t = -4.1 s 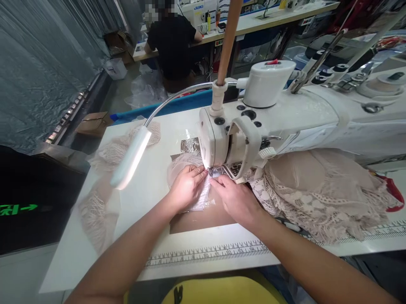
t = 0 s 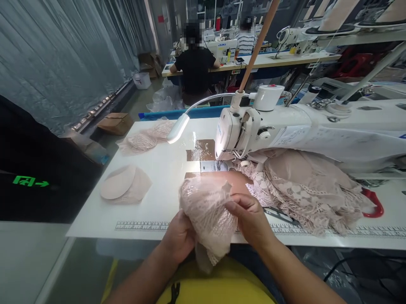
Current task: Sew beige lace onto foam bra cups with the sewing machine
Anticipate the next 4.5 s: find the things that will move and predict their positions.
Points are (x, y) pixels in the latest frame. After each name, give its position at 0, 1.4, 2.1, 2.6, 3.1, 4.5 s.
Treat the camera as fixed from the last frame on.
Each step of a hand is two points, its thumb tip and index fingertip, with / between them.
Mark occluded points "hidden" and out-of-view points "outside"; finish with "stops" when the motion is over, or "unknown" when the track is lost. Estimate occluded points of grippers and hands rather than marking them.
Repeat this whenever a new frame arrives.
beige lace-covered bra cup: (208, 215) (209, 232) (212, 227) (217, 225) (179, 182) (200, 170)
right hand: (224, 203)/(224, 209) (212, 210)/(218, 220) (217, 203)/(223, 212) (218, 199)/(225, 207) (231, 189)/(231, 191) (229, 179)/(218, 173)

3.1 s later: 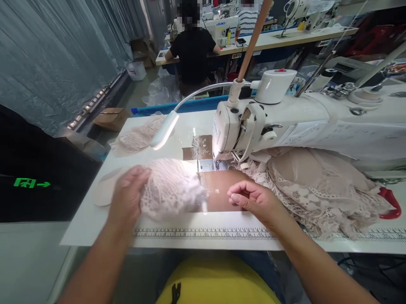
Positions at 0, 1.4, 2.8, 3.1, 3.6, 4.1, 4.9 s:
beige lace-covered bra cup: (171, 189) (197, 170) (204, 208) (206, 209) (203, 214) (200, 213) (204, 205)
left hand: (153, 173)/(151, 175) (210, 176)/(218, 169) (208, 194)/(211, 183) (214, 194)/(217, 179) (206, 200)/(211, 186) (207, 199)/(212, 185) (212, 192)/(218, 179)
right hand: (229, 195)/(229, 196) (228, 180)/(217, 172) (225, 189)/(213, 187) (228, 185)/(217, 180) (233, 182)/(224, 187) (229, 188)/(221, 192) (231, 187)/(221, 187)

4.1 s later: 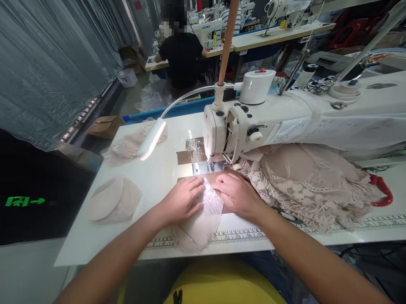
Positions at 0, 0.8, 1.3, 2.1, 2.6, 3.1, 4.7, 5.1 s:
beige lace-covered bra cup: (198, 218) (202, 209) (200, 205) (193, 190) stops
left hand: (204, 204)/(208, 188) (209, 195)/(214, 181) (209, 190)/(212, 173) (210, 194)/(212, 190) (204, 190)/(204, 194) (211, 203)/(216, 198) (205, 189)/(214, 181) (203, 190)/(214, 179)
right hand: (225, 190)/(217, 195) (227, 188)/(217, 189) (224, 184)/(216, 183) (228, 183)/(217, 182) (225, 200)/(216, 198) (228, 208)/(215, 201) (230, 201)/(220, 199) (229, 199)/(220, 198)

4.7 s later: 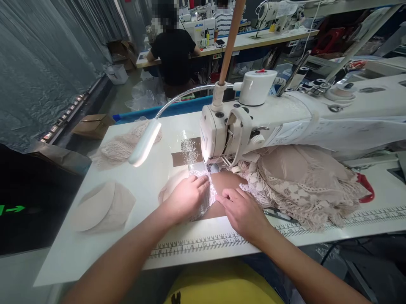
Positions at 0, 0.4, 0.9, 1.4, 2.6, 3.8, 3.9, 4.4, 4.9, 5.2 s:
beige lace-covered bra cup: (188, 194) (189, 194) (188, 192) (185, 172) (182, 170) (192, 193) (192, 191) (191, 189) stops
left hand: (203, 192)/(211, 183) (201, 193)/(211, 181) (197, 193)/(210, 178) (196, 177)/(206, 166) (197, 175)/(200, 168) (205, 186)/(210, 175) (205, 184)/(210, 174) (201, 182)/(203, 176) (206, 192)/(212, 184) (176, 172)/(169, 179)
right hand: (228, 203)/(218, 202) (227, 201)/(218, 201) (228, 199)/(219, 200) (221, 183)/(213, 182) (222, 180)/(210, 176) (219, 181)/(213, 180) (218, 182)/(212, 181) (213, 194)/(212, 196) (221, 181)/(215, 181) (213, 198)/(209, 198)

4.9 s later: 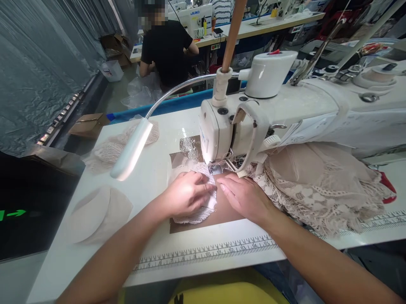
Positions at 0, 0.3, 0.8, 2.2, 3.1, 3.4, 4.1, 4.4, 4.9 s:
beige lace-covered bra cup: (193, 193) (192, 192) (191, 194) (192, 182) (189, 178) (189, 179) (188, 178) (187, 175) (187, 174)
left hand: (207, 196)/(215, 187) (175, 175)/(167, 182) (195, 188)/(195, 181) (192, 179)/(191, 171) (185, 175)/(184, 165) (183, 179)/(183, 167) (176, 197)/(169, 202) (201, 184)/(205, 185) (207, 192)/(212, 183)
right hand: (224, 184)/(217, 183) (216, 204)/(211, 202) (216, 201)/(214, 202) (225, 182)/(213, 177) (220, 188)/(210, 186) (221, 189)/(210, 185) (227, 185)/(215, 182) (222, 187)/(211, 185) (223, 188)/(212, 187)

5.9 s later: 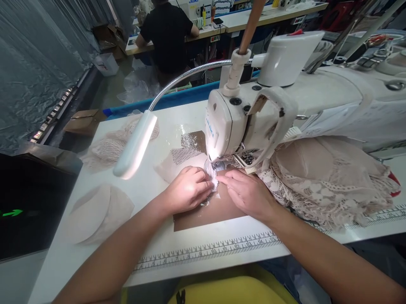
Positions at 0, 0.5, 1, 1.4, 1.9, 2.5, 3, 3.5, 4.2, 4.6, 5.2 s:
beige lace-covered bra cup: (187, 171) (186, 169) (186, 168) (186, 168) (183, 166) (175, 160) (167, 161) stops
foam bra cup with mesh lining: (97, 215) (97, 215) (97, 215) (97, 215) (97, 215) (97, 215) (97, 215) (158, 249) (213, 214) (215, 216) (219, 223)
left hand: (212, 192)/(215, 186) (211, 184)/(215, 176) (213, 197)/(216, 193) (212, 191)/(218, 182) (208, 182)/(214, 174) (194, 165)/(200, 158) (157, 174)/(147, 158) (147, 244)/(149, 233) (207, 188)/(211, 170) (213, 185)/(196, 178) (210, 202)/(215, 192)
right hand: (231, 182)/(216, 178) (226, 187)/(216, 184) (229, 179)/(217, 172) (227, 187)/(218, 186) (224, 181)/(212, 174) (222, 183)/(213, 178) (222, 186)/(214, 180) (225, 186)/(215, 179) (224, 197)/(233, 206) (223, 200)/(234, 208) (227, 194)/(226, 200)

